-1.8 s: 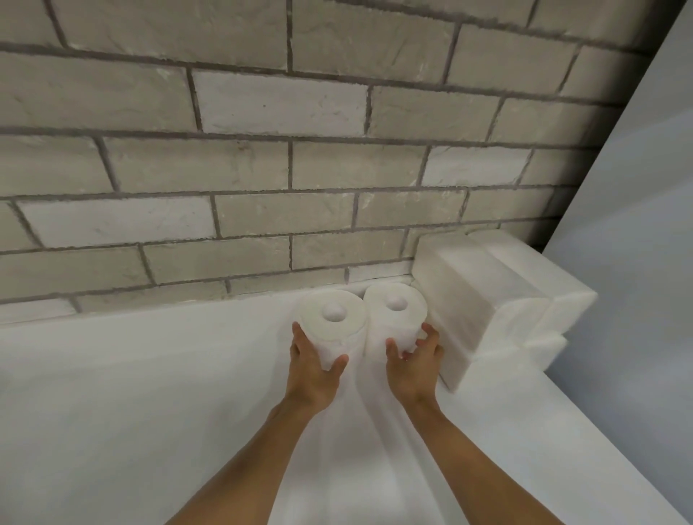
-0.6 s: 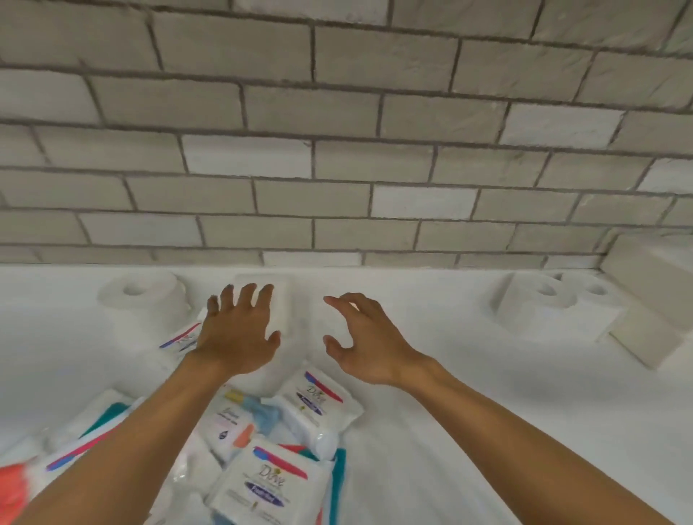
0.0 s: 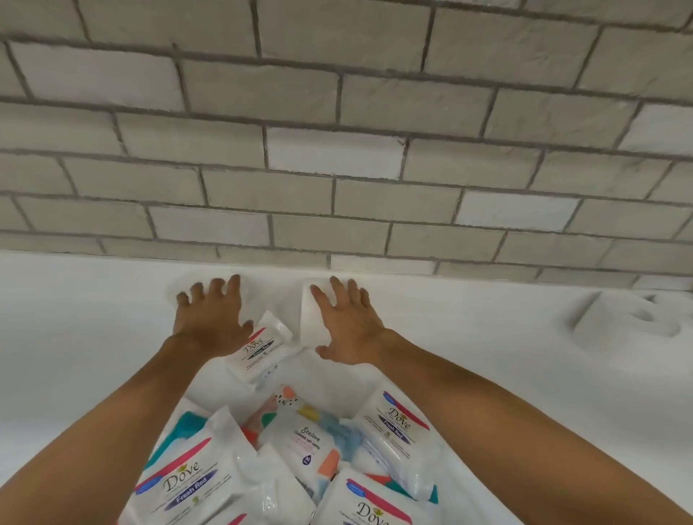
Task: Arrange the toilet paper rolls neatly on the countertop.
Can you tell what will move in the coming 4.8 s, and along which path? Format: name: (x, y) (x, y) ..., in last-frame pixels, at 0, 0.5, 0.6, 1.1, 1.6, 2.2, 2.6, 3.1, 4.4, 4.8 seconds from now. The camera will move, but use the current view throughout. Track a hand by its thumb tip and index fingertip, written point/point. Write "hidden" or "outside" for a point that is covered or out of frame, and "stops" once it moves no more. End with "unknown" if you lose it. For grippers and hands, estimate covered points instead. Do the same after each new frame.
white toilet paper roll: (206, 292) (222, 297) (218, 296) (225, 279) (340, 315) (545, 360) (647, 356) (678, 334) outside outside
white toilet paper roll: (321, 312) (324, 315) (325, 316) (350, 308) (424, 304) (630, 346) outside outside outside outside
left hand: (255, 323)/(235, 278) (229, 311)/(211, 292) (229, 312)/(208, 296) (243, 307)/(226, 280) (355, 322)/(329, 265) (553, 369)/(547, 312) (656, 371)/(655, 318) (690, 346)/(687, 301) outside outside/(686, 250)
right hand: (318, 350)/(316, 284) (324, 351)/(319, 281) (322, 352)/(321, 281) (336, 347)/(369, 278) (405, 335)/(458, 280) (613, 351)/(691, 328) outside outside (674, 356)/outside outside

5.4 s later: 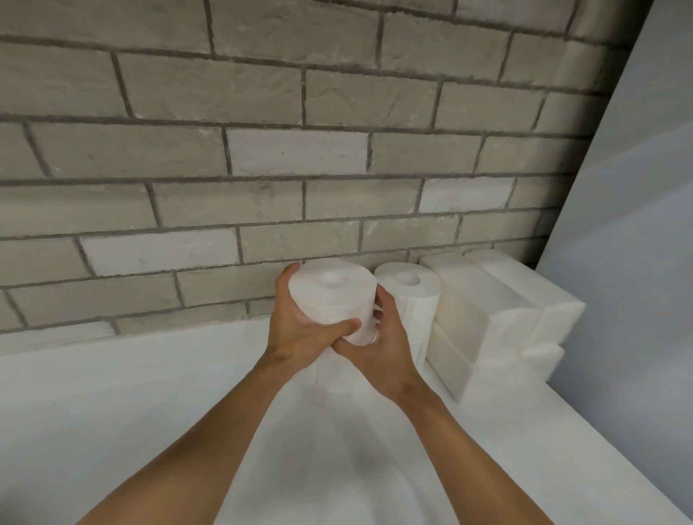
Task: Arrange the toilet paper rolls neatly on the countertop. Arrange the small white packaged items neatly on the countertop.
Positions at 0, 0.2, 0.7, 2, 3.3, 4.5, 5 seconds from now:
white toilet paper roll: (334, 300) (333, 301) (343, 304) (348, 310) stops
left hand: (360, 328)/(302, 263) (361, 325)/(307, 270) (373, 324)/(315, 277) (330, 365)/(296, 327) outside outside outside
right hand: (324, 337)/(360, 282) (352, 333)/(371, 289) (390, 317)/(433, 280) (387, 347)/(399, 335) outside outside outside

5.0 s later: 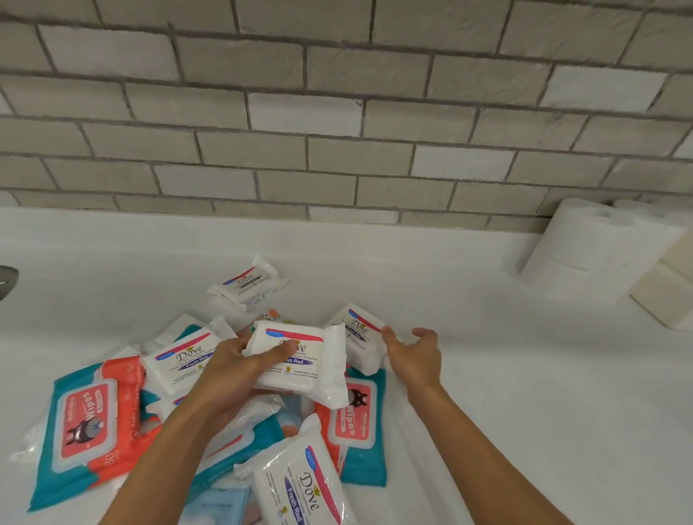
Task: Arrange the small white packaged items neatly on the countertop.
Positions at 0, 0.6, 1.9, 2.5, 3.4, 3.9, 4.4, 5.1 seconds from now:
small white Dove pack: (298, 359) (292, 358) (424, 277) (447, 267) (456, 272) (451, 271) stops
small white Dove pack: (361, 333) (348, 318) (489, 291) (493, 269) (498, 268) stops
left hand: (293, 341)/(279, 334) (287, 342)/(274, 334) (418, 263)/(420, 263) (440, 244)/(436, 255) (472, 289)/(453, 251) (458, 284)/(451, 263) (459, 282)/(444, 254) (421, 293)/(412, 271)
right hand: (384, 326)/(410, 329) (337, 324)/(377, 307) (505, 284)/(511, 280) (506, 259)/(511, 261) (496, 276)/(489, 266) (497, 280)/(489, 268) (494, 279)/(487, 269) (458, 280)/(449, 275)

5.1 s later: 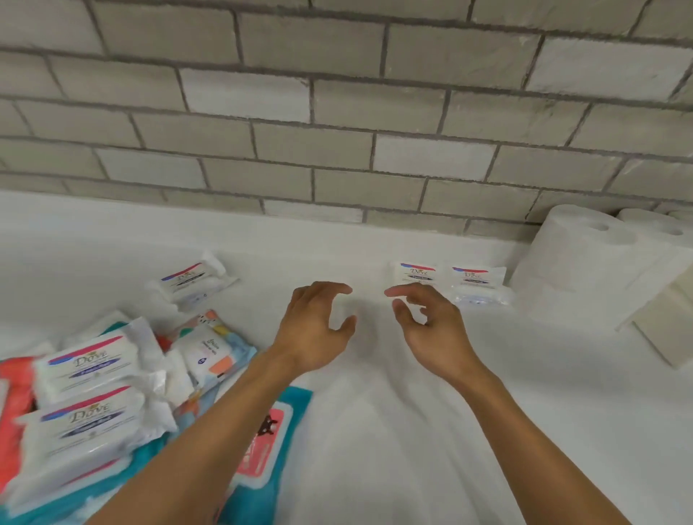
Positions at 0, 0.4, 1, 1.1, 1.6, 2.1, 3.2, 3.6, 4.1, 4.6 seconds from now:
small white Dove pack: (92, 422) (92, 422) (76, 432) (79, 437) (93, 410) (80, 363) (51, 321) (56, 323) (78, 312) (216, 286)
small white Dove pack: (192, 280) (192, 280) (192, 280) (192, 280) (192, 280) (192, 280) (193, 292) (196, 303) (229, 310) (351, 324)
left hand: (354, 312)/(350, 284) (221, 360)/(230, 331) (67, 416)/(36, 400) (70, 422)/(39, 404) (77, 425)/(62, 377) (62, 345)/(60, 338) (52, 311)/(48, 309) (59, 311)/(55, 307) (85, 302)/(78, 292) (210, 284)/(219, 276)
right hand: (396, 301)/(384, 294) (249, 358)/(243, 353) (107, 408)/(141, 390) (107, 403)/(147, 388) (119, 394)/(151, 369) (103, 357)/(139, 336) (154, 287)/(212, 276) (159, 303)/(194, 302) (205, 308)/(227, 295) (344, 316)/(352, 310)

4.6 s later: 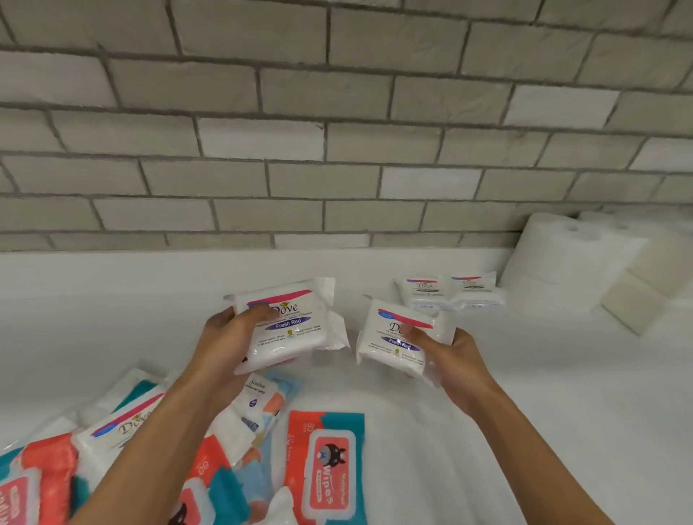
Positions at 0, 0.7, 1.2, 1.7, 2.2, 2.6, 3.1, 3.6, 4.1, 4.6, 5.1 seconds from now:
small white Dove pack: (287, 319) (415, 272) (426, 276) stops
small white Dove pack: (398, 338) (491, 286) (478, 273) (473, 276) (476, 278) (487, 272) (483, 280) stops
small white Dove pack: outside outside outside outside outside outside outside outside outside outside (65, 482)
small white Dove pack: (125, 428) (125, 428) (125, 428) (125, 428) (125, 428) (125, 428) (125, 428) (125, 428) (125, 428) (125, 428) (163, 408)
left hand: (282, 318)/(281, 309) (411, 257)/(406, 263) (418, 261)/(415, 274) (408, 264)/(401, 276) (425, 271)/(415, 272) (416, 263)/(392, 264) (371, 295)/(380, 293) (259, 484)/(260, 467) outside/(298, 512) outside/(250, 514) (44, 468)/(61, 456)
right hand: (402, 330)/(403, 324) (492, 272)/(494, 275) (481, 257)/(484, 269) (473, 272)/(475, 256) (480, 291)/(470, 274) (480, 273)/(475, 258) (445, 298)/(438, 282) (285, 506)/(277, 436) outside/(292, 483) outside/(239, 472) (153, 410)/(187, 377)

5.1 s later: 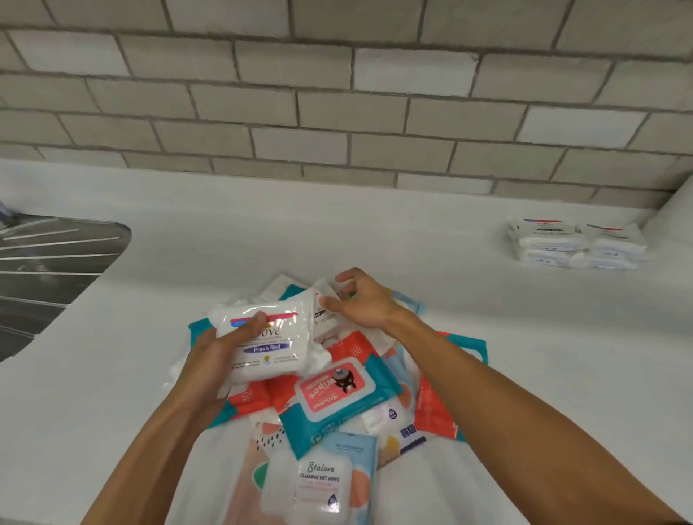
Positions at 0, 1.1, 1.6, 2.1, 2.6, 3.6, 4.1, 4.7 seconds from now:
small white Dove pack: (265, 339) (293, 316) (391, 268) (527, 216) (556, 203) (545, 220) (550, 219) (552, 218)
small white Dove pack: (323, 303) (362, 312) (480, 289) (619, 251) (648, 214) (616, 223) (621, 221) (625, 220)
left hand: (269, 319)/(265, 318) (288, 295)/(283, 296) (384, 259)/(395, 257) (523, 206)/(523, 206) (558, 195)/(547, 198) (552, 206)/(523, 222) (550, 205)/(525, 216) (548, 210)/(528, 223)
right hand: (317, 302)/(334, 284) (346, 317)/(344, 305) (486, 285)/(484, 274) (629, 251)/(618, 245) (651, 218)/(641, 218) (636, 232)/(628, 241) (639, 228)/(619, 239) (642, 229)/(626, 244)

